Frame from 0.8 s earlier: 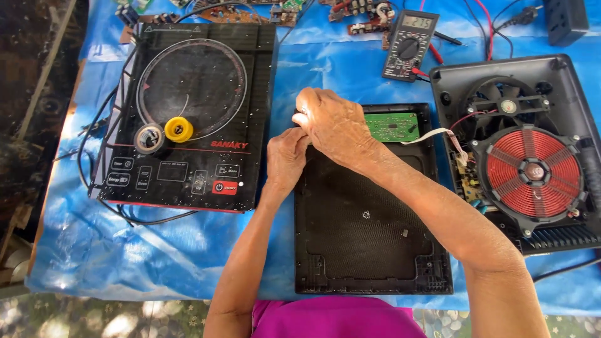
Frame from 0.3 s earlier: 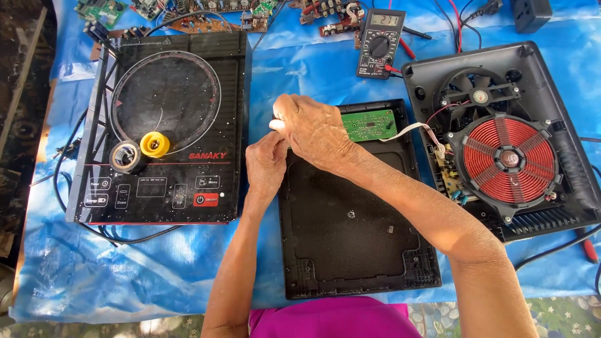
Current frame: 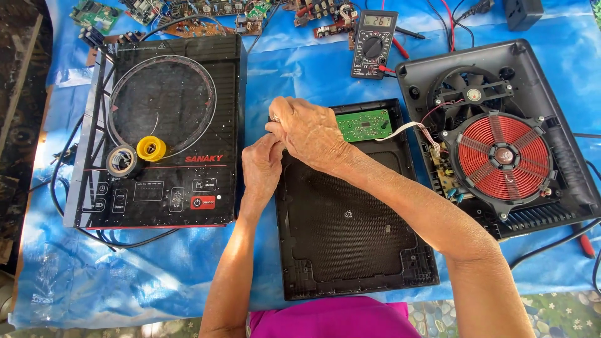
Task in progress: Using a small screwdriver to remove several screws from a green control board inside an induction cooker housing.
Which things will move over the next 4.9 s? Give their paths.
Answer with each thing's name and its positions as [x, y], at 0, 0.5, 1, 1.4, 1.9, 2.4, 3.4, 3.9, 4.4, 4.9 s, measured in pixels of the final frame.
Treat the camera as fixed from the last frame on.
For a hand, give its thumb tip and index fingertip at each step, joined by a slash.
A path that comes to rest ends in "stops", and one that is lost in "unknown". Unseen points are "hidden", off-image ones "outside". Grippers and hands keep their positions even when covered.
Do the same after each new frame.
small clear-handled screwdriver: hidden hidden hidden hidden [279, 114] [294, 113] [327, 113] [360, 128] [403, 139] [425, 131]
left hand: [278, 142]/[283, 141] [279, 144]/[282, 140] [280, 143]/[284, 142] [282, 142]/[284, 144] [286, 141]/[284, 142] [283, 143]/[283, 150] [291, 146]/[282, 146] [236, 143]/[230, 147] [141, 141]/[145, 141] [181, 149]/[179, 139]
right hand: [267, 123]/[279, 119] [269, 125]/[282, 123] [267, 123]/[282, 122] [269, 124]/[282, 121] [272, 120]/[272, 104] [277, 122]/[274, 110] [322, 100]/[321, 89] [357, 112]/[361, 103] [415, 126]/[422, 109] [439, 123]/[456, 105]

